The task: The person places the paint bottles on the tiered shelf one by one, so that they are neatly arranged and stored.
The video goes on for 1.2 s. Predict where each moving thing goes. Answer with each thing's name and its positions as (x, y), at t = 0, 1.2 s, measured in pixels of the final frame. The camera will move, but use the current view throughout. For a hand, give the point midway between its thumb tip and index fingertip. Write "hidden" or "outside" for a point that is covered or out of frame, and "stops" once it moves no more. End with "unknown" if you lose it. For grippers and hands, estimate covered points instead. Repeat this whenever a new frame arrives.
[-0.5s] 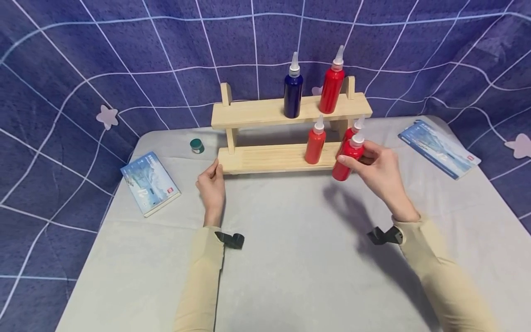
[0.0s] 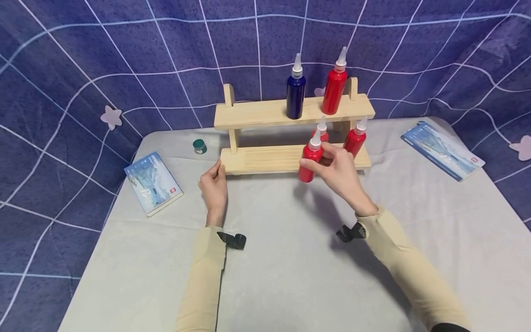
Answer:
red paint bottle with white nozzle: (311, 160) (279, 145)
right hand: (299, 156) (266, 142)

